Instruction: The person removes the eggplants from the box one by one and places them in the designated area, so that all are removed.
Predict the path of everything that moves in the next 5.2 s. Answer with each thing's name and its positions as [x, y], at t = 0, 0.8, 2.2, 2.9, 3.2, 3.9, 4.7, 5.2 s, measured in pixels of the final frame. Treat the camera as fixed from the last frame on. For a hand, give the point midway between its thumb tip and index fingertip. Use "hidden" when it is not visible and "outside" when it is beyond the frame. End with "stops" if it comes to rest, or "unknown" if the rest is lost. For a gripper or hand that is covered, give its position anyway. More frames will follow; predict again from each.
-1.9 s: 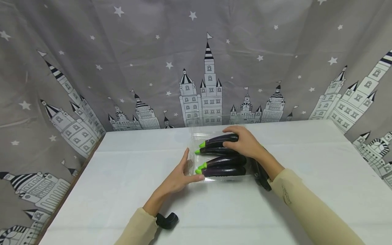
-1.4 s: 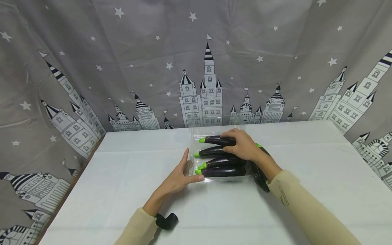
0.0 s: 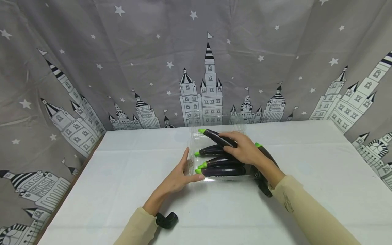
dark purple eggplant: [220, 140] [234, 138] [282, 154] [283, 162] stops
right hand: [214, 141] [222, 143] [270, 152] [270, 159] [272, 160] [274, 161] [277, 157] [274, 150]

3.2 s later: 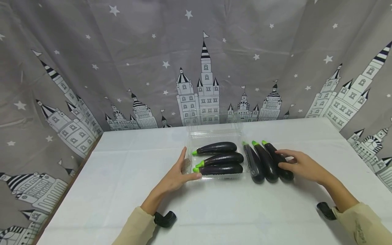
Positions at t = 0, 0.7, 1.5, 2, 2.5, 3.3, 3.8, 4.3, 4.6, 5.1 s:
right hand: [268, 157] [271, 159] [273, 155] [271, 148] [247, 150] [213, 160] [206, 161] [207, 167] [207, 168] [206, 165]

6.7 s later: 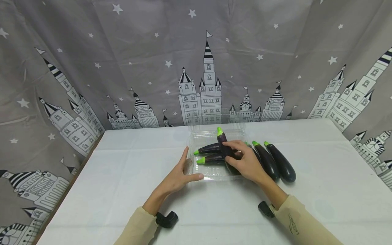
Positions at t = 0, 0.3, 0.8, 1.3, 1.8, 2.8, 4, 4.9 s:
dark purple eggplant: [227, 151] [229, 151] [234, 147] [262, 141] [299, 148] [298, 164] [295, 162] [295, 162]
right hand: [216, 150] [218, 147] [224, 142] [253, 134] [285, 139] [283, 156] stops

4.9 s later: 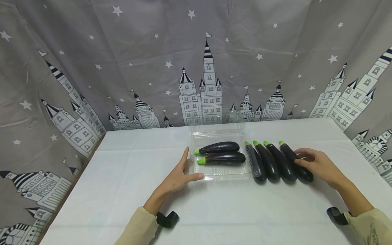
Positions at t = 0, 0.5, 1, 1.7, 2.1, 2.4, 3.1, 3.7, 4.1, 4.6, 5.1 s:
right hand: [285, 156] [286, 155] [288, 153] [287, 148] [272, 150] [261, 149] [252, 153] [239, 156] [227, 155] [217, 153] [216, 153]

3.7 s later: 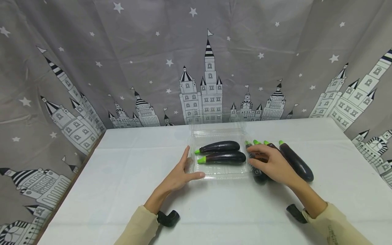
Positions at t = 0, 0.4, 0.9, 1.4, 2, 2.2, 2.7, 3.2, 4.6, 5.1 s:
dark purple eggplant: [224, 158] [224, 158] [224, 158] [222, 158] [221, 160] [221, 160] [220, 160] [219, 158] [224, 147] [225, 146]
right hand: [240, 155] [228, 154] [217, 152] [216, 152] [213, 159] [213, 160] [212, 160] [212, 159] [213, 149] [215, 148]

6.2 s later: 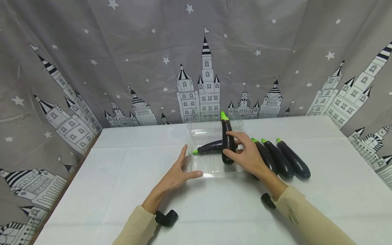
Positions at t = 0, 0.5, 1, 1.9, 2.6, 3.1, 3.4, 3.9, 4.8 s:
dark purple eggplant: [228, 139] [230, 140] [244, 141] [282, 149] [307, 153] [311, 155] [311, 156] [309, 157] [306, 159]
right hand: [217, 141] [220, 142] [234, 143] [274, 149] [299, 151] [302, 153] [301, 155] [300, 155] [301, 158]

